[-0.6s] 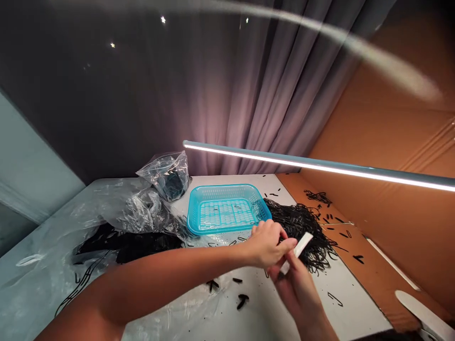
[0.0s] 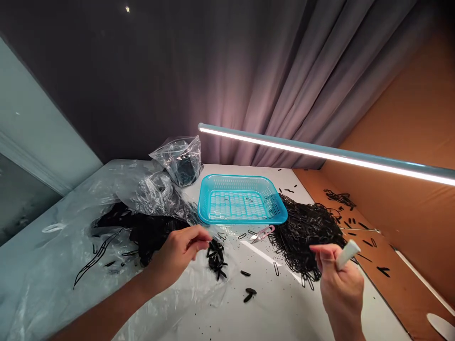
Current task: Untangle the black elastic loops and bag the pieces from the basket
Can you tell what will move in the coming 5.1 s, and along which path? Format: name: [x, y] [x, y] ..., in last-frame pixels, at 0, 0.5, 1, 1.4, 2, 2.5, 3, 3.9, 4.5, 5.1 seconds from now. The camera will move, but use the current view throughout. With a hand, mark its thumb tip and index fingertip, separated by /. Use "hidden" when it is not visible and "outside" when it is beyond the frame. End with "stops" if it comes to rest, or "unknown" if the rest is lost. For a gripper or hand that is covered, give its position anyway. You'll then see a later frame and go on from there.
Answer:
white stick tool: [346, 256] [309, 290] [294, 293] [293, 293] [292, 302] [260, 299] [280, 302] [285, 289] stops
pink thread snips: [262, 234] [262, 234] [262, 234] [262, 234] [262, 234] [262, 234] [262, 234] [273, 241] [270, 250] [266, 266]
small black piece: [245, 274] [245, 274] [245, 274] [245, 274] [245, 274] [245, 274] [245, 274] [246, 263] [245, 253] [245, 255]
left hand: [209, 241]/[211, 243] [194, 263]/[196, 266] [222, 265]/[221, 266] [216, 263]/[217, 264] [209, 257]/[209, 264] [208, 278]/[214, 277] [223, 271]/[230, 267] [248, 261]/[248, 263] [247, 253]/[241, 254] [248, 260]/[240, 258]
right hand: [326, 243]/[316, 244] [281, 257]/[272, 252] [265, 265]/[265, 260] [263, 265]/[261, 261] [271, 267]/[262, 264] [252, 271]/[253, 280] [265, 270]/[261, 263] [277, 237]/[272, 239] [291, 241]/[282, 231] [272, 272]/[258, 266]

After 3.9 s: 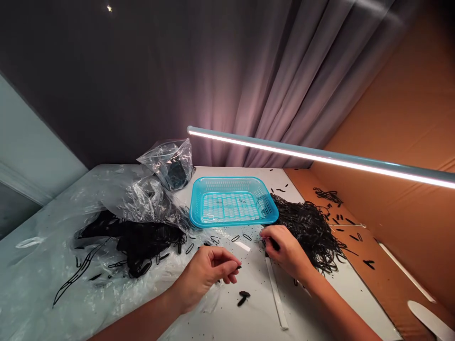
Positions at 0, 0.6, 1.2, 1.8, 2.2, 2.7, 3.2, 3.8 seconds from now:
pink thread snips: [264, 242] [261, 253] [256, 270] [252, 268] [251, 268] [250, 270] [249, 270] [283, 271]
small black piece: [237, 267] [236, 258] [237, 259] [237, 264] [237, 265] [237, 266] [240, 269] [234, 266]
left hand: [239, 266]/[240, 267] [237, 258]/[232, 259] [239, 265]/[231, 263] [240, 270]/[233, 268] [241, 269]/[234, 271] [242, 271]/[234, 272] [245, 275]/[234, 275] [237, 266]/[230, 255]
right hand: [269, 238]/[264, 240] [282, 241]/[273, 232] [262, 275]/[249, 270] [256, 272]/[254, 278] [255, 272]/[252, 277] [254, 274]/[252, 279] [254, 275]/[252, 281] [272, 265]/[268, 256]

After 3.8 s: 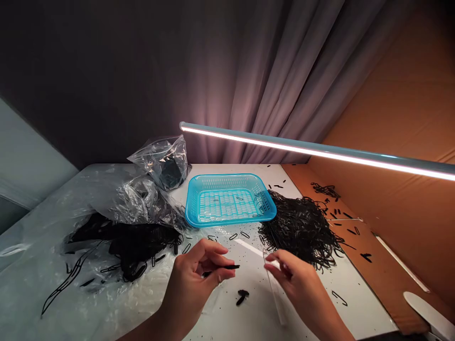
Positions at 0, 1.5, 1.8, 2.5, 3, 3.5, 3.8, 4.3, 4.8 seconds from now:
pink thread snips: [282, 269] [255, 272] [247, 274] [247, 274] [243, 273] [243, 271] [249, 274] [257, 278] [262, 279]
small black piece: [240, 300] [232, 272] [229, 272] [229, 272] [228, 273] [230, 270] [231, 267] hidden hidden
small black piece: [243, 293] [243, 293] [243, 293] [243, 293] [243, 293] [243, 293] [243, 293] [243, 275] [238, 270]
left hand: [234, 267]/[227, 255] [237, 274]/[236, 274] [236, 273]/[235, 275] [235, 273]/[234, 278] [234, 274]/[235, 280] [236, 272]/[234, 275] [236, 270]/[233, 273] [219, 258]/[219, 272] [234, 278]/[237, 270]
right hand: [270, 263]/[266, 253] [261, 280]/[245, 271] [253, 278]/[248, 283] [253, 278]/[248, 282] [250, 280]/[245, 282] [250, 276]/[246, 288] [261, 259]/[252, 263] [245, 282]/[246, 283] [243, 274]/[249, 273]

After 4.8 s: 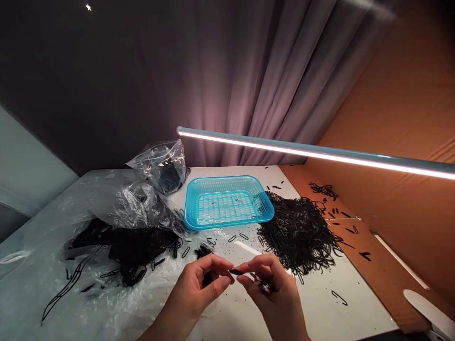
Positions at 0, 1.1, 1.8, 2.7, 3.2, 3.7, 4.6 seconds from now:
pink thread snips: [260, 280] [238, 281] [233, 280] [241, 277] [272, 248] [304, 244] [250, 267]
small black piece: [235, 272] [221, 276] [221, 276] [227, 272] [223, 279] hidden hidden
left hand: [232, 280]/[235, 272] [223, 274]/[224, 277] [224, 275]/[221, 277] [226, 272]/[228, 278] [225, 278]/[224, 279] [196, 263]/[197, 272] [171, 257]/[173, 265]
right hand: [241, 276]/[247, 274] [242, 289]/[238, 283] [236, 285]/[232, 281] [232, 278]/[232, 278] [265, 245]/[264, 249] [300, 245]/[299, 238] [247, 267]/[246, 253]

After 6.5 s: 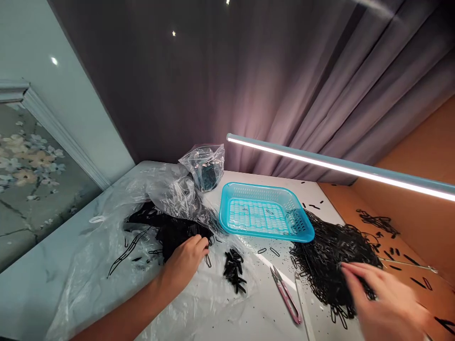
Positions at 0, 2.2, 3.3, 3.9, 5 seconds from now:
white stick tool: [304, 311] [304, 311] [315, 325] [291, 292] [294, 288]
long bundle of black elastic cords: hidden [204, 310] [204, 313] [202, 314] [195, 290]
left hand: [206, 249]/[209, 255] [198, 288]/[219, 266] [239, 276]/[236, 281] [242, 276]/[239, 276] [247, 279]/[241, 280]

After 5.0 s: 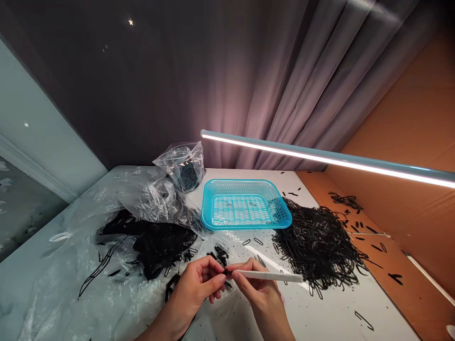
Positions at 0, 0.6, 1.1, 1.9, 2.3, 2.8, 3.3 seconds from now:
long bundle of black elastic cords: [176, 296] [176, 295] [187, 317] [187, 320] [192, 317] [198, 308] [191, 311]
left hand: [228, 275]/[223, 276] [226, 275]/[225, 274] [215, 259]/[213, 268] [224, 273]/[224, 280] [228, 280]/[222, 284] [225, 282]/[226, 263] [226, 279]/[226, 275]

